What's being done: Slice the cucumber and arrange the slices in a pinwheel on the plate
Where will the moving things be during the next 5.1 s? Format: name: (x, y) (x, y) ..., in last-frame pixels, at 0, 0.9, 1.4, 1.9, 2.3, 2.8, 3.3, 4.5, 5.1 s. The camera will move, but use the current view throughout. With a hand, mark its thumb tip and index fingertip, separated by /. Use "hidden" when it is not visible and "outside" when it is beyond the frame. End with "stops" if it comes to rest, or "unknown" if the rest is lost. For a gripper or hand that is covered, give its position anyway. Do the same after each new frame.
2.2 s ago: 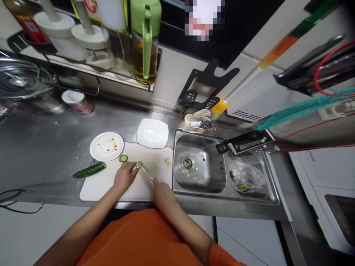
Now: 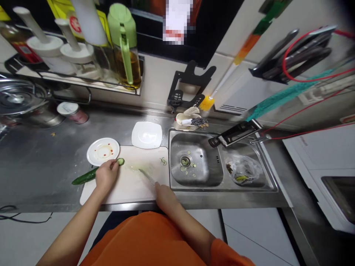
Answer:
black-handled kitchen knife: (150, 178) (157, 174) (152, 174) (151, 181) stops
square white plate: (147, 135) (147, 135) (147, 135) (147, 135) (148, 135) (146, 149) (145, 161) stops
left hand: (117, 163)/(116, 162) (127, 173)/(129, 169) (126, 173)/(129, 170) (132, 146)/(130, 144) (135, 142)/(135, 142) (132, 158)/(131, 159) (130, 171)/(129, 173) (119, 162)/(119, 160) (117, 162)/(118, 161)
right hand: (162, 193)/(156, 188) (163, 184)/(167, 173) (162, 183)/(164, 170) (160, 163)/(164, 156) (162, 144)/(161, 142) (163, 159)/(162, 156) (162, 172)/(162, 167) (159, 171)/(163, 164) (159, 171)/(162, 165)

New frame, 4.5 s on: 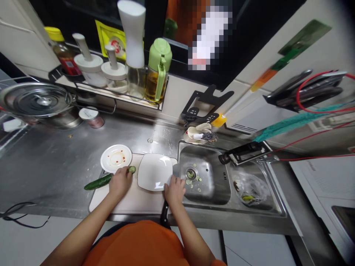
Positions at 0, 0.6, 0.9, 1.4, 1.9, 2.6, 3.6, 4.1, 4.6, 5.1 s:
thin cucumber slice: (132, 169) (132, 169) (131, 170) (133, 170) (131, 170) (131, 169) (138, 170) (149, 171) (155, 166) (157, 160)
left hand: (130, 171)/(129, 169) (128, 171)/(128, 170) (128, 171)/(128, 172) (130, 169)/(130, 169) (128, 170)/(127, 170) (126, 171)/(126, 170) (136, 168)/(137, 167) (149, 168)/(147, 170) (153, 163)/(153, 162) (156, 156)/(156, 157)
right hand: (168, 184)/(172, 177) (168, 184)/(171, 177) (165, 182)/(167, 177) (135, 169)/(133, 164) (134, 169)/(133, 169) (136, 167)/(130, 165) (140, 168)/(138, 168) (151, 169)/(150, 170) (159, 167)/(158, 164) (161, 161)/(159, 162)

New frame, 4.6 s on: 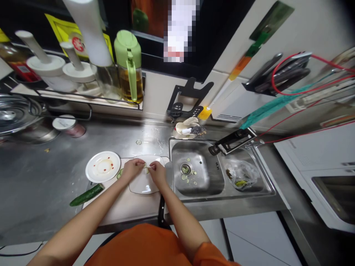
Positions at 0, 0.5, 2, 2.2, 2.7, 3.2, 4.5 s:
thin cucumber slice: (146, 167) (148, 161) stops
thin cucumber slice: hidden hidden hidden hidden (122, 173) (123, 172) (134, 174)
left hand: (144, 165)/(144, 163) (146, 157)/(146, 158) (146, 162)/(148, 161) (147, 162)/(149, 161) (117, 170)/(119, 167) (123, 173)/(122, 172) (132, 172)/(132, 173)
right hand: (151, 168)/(150, 165) (152, 161)/(150, 163) (150, 170)/(148, 163) (150, 170)/(148, 163) (148, 177)/(147, 171) (144, 181)/(142, 177) (139, 173)/(136, 174)

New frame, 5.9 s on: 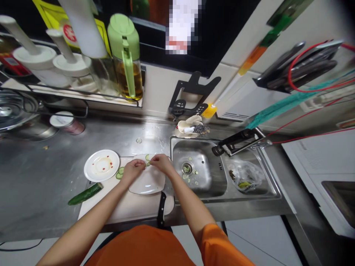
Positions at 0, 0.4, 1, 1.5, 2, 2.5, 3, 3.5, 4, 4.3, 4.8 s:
thin cucumber slice: hidden hidden hidden hidden hidden (122, 171) (123, 172) (124, 171) (124, 172) (131, 180) (144, 179)
left hand: (145, 165)/(144, 164) (144, 161)/(144, 164) (144, 162)/(145, 163) (144, 161)/(145, 159) (143, 161)/(145, 163) (118, 171)/(120, 168) (122, 169)/(121, 171) (124, 169)/(121, 170) (124, 173)/(122, 175) (132, 176)/(132, 175) (144, 177)/(146, 177)
right hand: (151, 162)/(150, 163) (152, 157)/(150, 158) (153, 157)/(151, 159) (152, 157)/(152, 157) (153, 157)/(153, 159) (153, 178)/(152, 179) (148, 186)/(147, 188) (145, 187)/(145, 188) (141, 183)/(139, 182) (133, 177)/(133, 176) (144, 178)/(146, 177)

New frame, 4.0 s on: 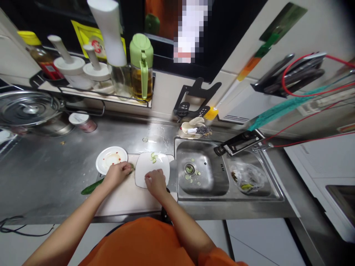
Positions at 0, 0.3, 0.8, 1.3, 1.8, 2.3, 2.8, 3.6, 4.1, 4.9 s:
thin cucumber slice: (132, 167) (139, 174) (150, 173) (160, 173) (162, 171) (162, 171) (164, 170) stops
left hand: (132, 168)/(130, 170) (140, 170)/(139, 170) (150, 171)/(152, 172) (158, 171)/(156, 172) (160, 170)/(159, 171) (159, 170)/(160, 172) (159, 170)/(160, 172) (160, 169)/(160, 171) (130, 168)/(128, 167) (128, 165)/(128, 168)
right hand: (147, 178)/(145, 177) (141, 171)/(140, 171) (151, 172)/(152, 171) (165, 170)/(164, 170) (168, 168)/(167, 168) (167, 167)/(167, 167) (167, 175)/(165, 169) (166, 174)/(166, 167) (164, 176)/(164, 171) (160, 179)/(159, 179)

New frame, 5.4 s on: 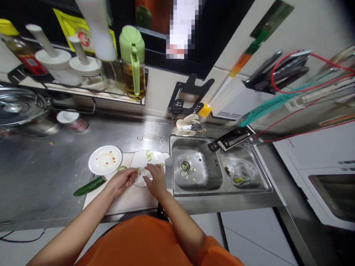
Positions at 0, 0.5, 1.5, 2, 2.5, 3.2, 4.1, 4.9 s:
thin cucumber slice: (139, 171) (144, 173) (160, 167) stops
left hand: (137, 168)/(136, 171) (141, 171)/(140, 173) (157, 166)/(157, 166) (157, 164)/(157, 165) (157, 164)/(157, 166) (158, 164)/(157, 166) (123, 168)/(124, 166) (123, 170)/(123, 167)
right hand: (145, 175)/(144, 168) (147, 174)/(145, 174) (164, 170)/(163, 168) (165, 169)/(164, 167) (164, 168)/(163, 168) (162, 168)/(161, 169) (158, 180)/(157, 183) (151, 182)/(151, 186)

